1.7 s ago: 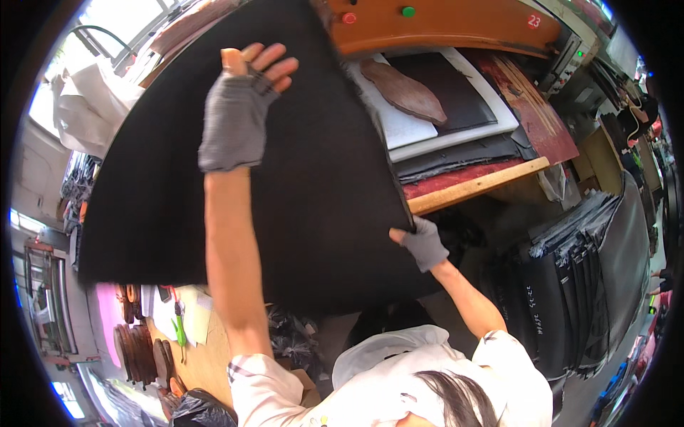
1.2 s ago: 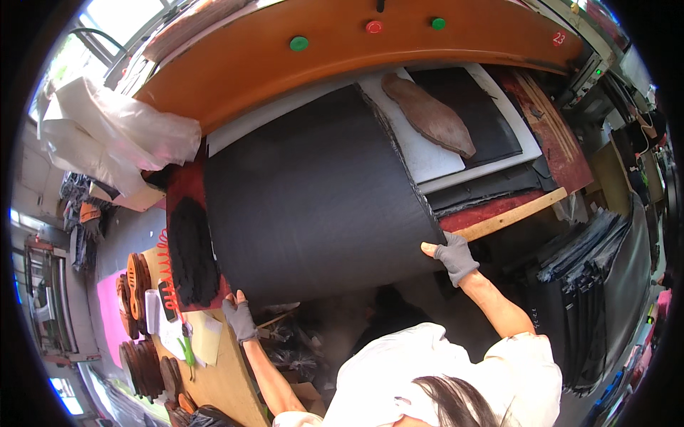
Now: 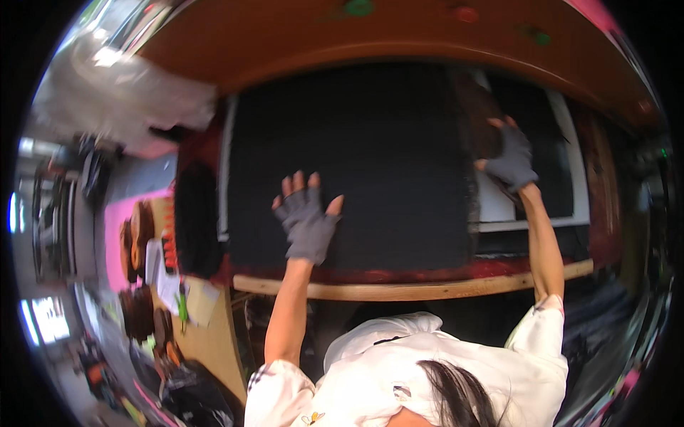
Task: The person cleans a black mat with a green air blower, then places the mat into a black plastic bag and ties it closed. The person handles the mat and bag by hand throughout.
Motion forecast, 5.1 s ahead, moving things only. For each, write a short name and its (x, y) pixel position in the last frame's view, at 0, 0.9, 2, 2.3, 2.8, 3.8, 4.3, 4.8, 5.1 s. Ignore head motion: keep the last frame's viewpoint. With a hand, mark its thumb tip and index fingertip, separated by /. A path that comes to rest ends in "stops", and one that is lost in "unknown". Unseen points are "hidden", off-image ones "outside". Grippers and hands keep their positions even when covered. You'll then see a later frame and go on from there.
large black sheet: (351, 165) (340, 142) stops
brown sole-shaped cutting die: (483, 128) (485, 145) stops
green air blower gun: (183, 306) (183, 306) (174, 311) (196, 318) (174, 317) (238, 244) (192, 162) (209, 223) (214, 208)
left hand: (338, 200)/(312, 176) (212, 316)/(194, 316) (178, 311)/(169, 316) (201, 327)/(192, 327) (184, 321)/(180, 319) (227, 246)/(227, 234) (189, 171)/(186, 174) (206, 236)/(205, 236) (208, 219)/(211, 222)
right hand: (484, 159)/(493, 120) (419, 171)/(411, 177) (200, 245)/(181, 238) (344, 197)/(345, 184) (420, 184)/(427, 174) (282, 255)/(276, 223) (407, 178)/(411, 167) (312, 180)/(316, 164) (294, 178)/(299, 158)

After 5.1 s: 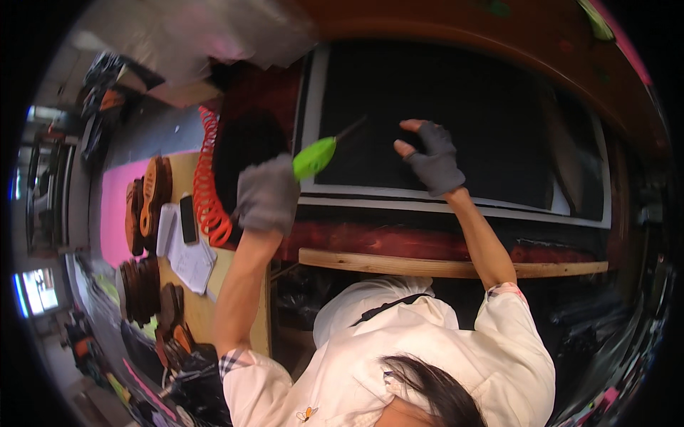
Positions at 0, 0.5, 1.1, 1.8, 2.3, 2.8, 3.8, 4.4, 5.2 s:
brown sole-shaped cutting die: (564, 155) (564, 155) (564, 155) (564, 155) (564, 155) (567, 140) (515, 158) (363, 93) (367, 88)
green air blower gun: (312, 159) (280, 202) (408, 71) (176, 236) (224, 301) (208, 290) stops
red sliding press tray with wooden handle: (444, 243) (444, 243) (444, 243) (444, 243) (444, 243) (444, 243) (444, 243) (444, 243) (463, 241)
left hand: (285, 175)/(287, 180) (257, 211)/(256, 209) (373, 82)/(367, 85) (178, 236)/(169, 232) (217, 297)/(218, 283) (326, 212)/(320, 192) (363, 185)/(345, 161) (380, 192)/(355, 166) (374, 160)/(355, 153)
right hand: (398, 144)/(405, 124) (405, 144)/(410, 128) (492, 142)/(499, 134) (435, 125)/(437, 113) (437, 156)/(441, 144) (546, 176)/(560, 159) (523, 208)/(520, 159) (355, 142)/(374, 93) (419, 238)/(425, 227)

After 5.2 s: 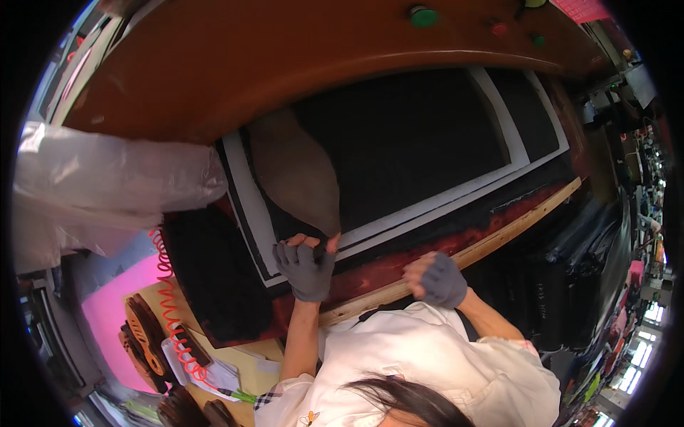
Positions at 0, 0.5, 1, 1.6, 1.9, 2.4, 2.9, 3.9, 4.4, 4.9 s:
brown sole-shaped cutting die: (294, 171) (283, 120) (283, 120) (283, 120) (283, 120) (283, 120) (285, 171) (350, 165) (349, 144) hidden
red sliding press tray with wooden handle: (444, 248) (403, 187) (416, 148) (422, 146) (401, 146) (410, 196) (427, 284) (427, 284) (439, 237) (444, 154)
left hand: (334, 236)/(314, 242) (338, 198)/(327, 209) (417, 131)/(409, 117) (426, 104)/(427, 72) (339, 190)/(326, 186) (336, 238)/(328, 234) (313, 269)/(299, 253) (400, 263)/(375, 251) (386, 214)/(363, 214) (410, 86)/(406, 52)
right hand: (408, 282)/(409, 272) (391, 199)/(405, 202) (377, 165)/(386, 159) (379, 170)/(390, 169) (379, 166)/(390, 168) (390, 211)/(402, 211) (295, 233)/(286, 175) (363, 216)/(353, 160) (415, 256)/(422, 238) (376, 188)/(387, 187)

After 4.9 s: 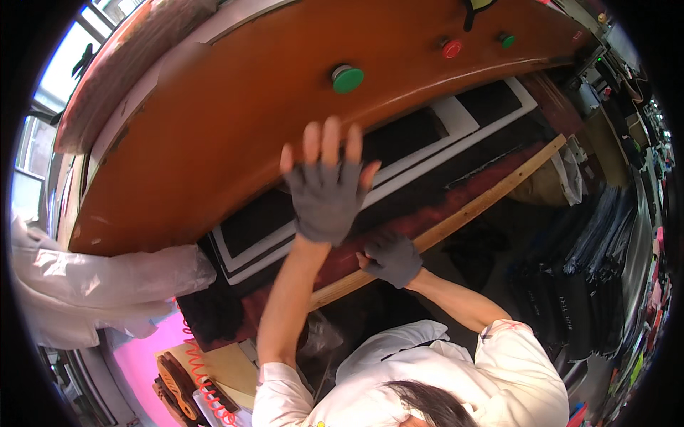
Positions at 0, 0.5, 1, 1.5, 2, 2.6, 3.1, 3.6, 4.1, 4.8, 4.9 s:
large black sheet: (379, 147) (379, 147) (379, 147) (379, 147) (379, 147) (360, 262) (362, 274) (356, 270) (356, 262) (364, 253) (364, 253)
brown sole-shaped cutting die: hidden hidden hidden (308, 208) (326, 247) (490, 194) (494, 171) (506, 216) stops
red sliding press tray with wooden handle: (422, 222) (416, 188) (397, 202) (437, 342) stops
black cut-out sole pieces: hidden hidden hidden hidden hidden hidden hidden (312, 338) (309, 337) (301, 319) (308, 329)
left hand: (371, 162)/(354, 132) (358, 218)/(329, 196) (326, 253)/(319, 256) (357, 284)/(332, 287) (388, 315)/(338, 299) (390, 338)/(362, 317) (337, 374)/(328, 368) (317, 365)/(316, 363) (315, 356)/(324, 338) (314, 339)/(311, 329) (315, 338)/(312, 326)
right hand: (363, 258)/(375, 255) (352, 237)/(360, 230) (349, 232)/(360, 229) (365, 266)/(376, 257) (338, 290)/(327, 233) (491, 227)/(496, 162) (474, 204)/(477, 173) (336, 366)/(309, 343) (333, 355)/(315, 347) (313, 308)/(304, 302) (315, 337)/(302, 325)

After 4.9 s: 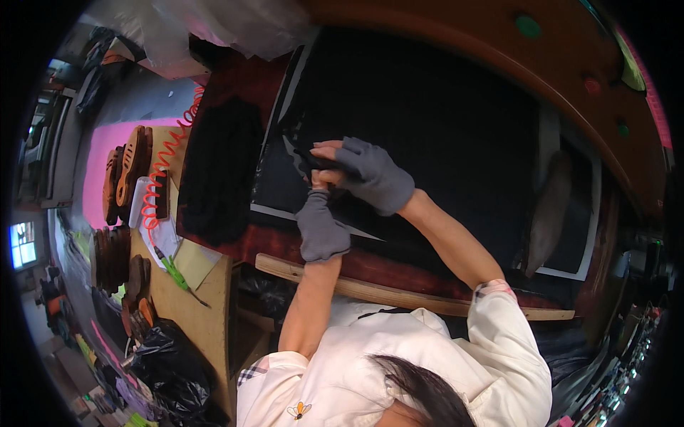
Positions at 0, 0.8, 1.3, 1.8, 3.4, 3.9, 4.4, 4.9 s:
black cut-out sole pieces: (323, 160) (382, 208) (429, 153) (391, 178) (408, 186) (217, 235) (226, 186) hidden
left hand: (318, 176)/(319, 169) (356, 237)/(365, 230) (360, 256)/(346, 243) (395, 206)/(369, 176) (418, 204)/(389, 156) (173, 212)/(195, 195) (172, 199)/(156, 194) (194, 274)/(187, 285)
right hand: (331, 162)/(327, 146) (397, 222)/(397, 208) (451, 146)/(438, 173) (406, 193)/(402, 181) (394, 228)/(398, 166) (288, 197)/(295, 191) (306, 165)/(308, 163) (205, 208)/(211, 206)

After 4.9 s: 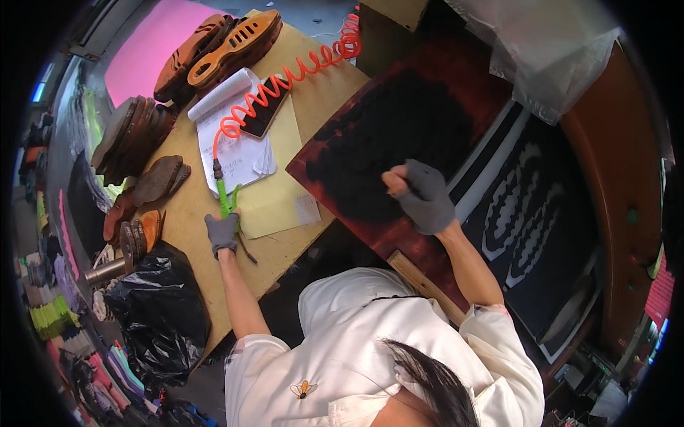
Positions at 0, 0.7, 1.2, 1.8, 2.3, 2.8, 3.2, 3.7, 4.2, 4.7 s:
green air blower gun: (227, 201) (404, 187) (518, 127) (470, 204) (506, 220) (511, 203) (523, 154) (544, 151) (538, 164) (508, 186)
left hand: (235, 210)/(218, 218) (361, 160)/(369, 162) (439, 130)/(468, 139) (341, 171)/(331, 149) (429, 154)/(401, 92) (407, 180)/(410, 142) (402, 148)/(383, 81) (420, 183)/(418, 143) (391, 130)/(344, 94) (427, 182)/(432, 125)
right hand: (388, 181)/(392, 181) (381, 182)/(344, 133) (496, 135)/(495, 95) (492, 201)/(507, 187) (522, 223)/(535, 214) (527, 198)/(532, 195) (518, 188)/(523, 182) (536, 186)/(539, 185) (533, 196)/(536, 188) (515, 206)/(521, 200)

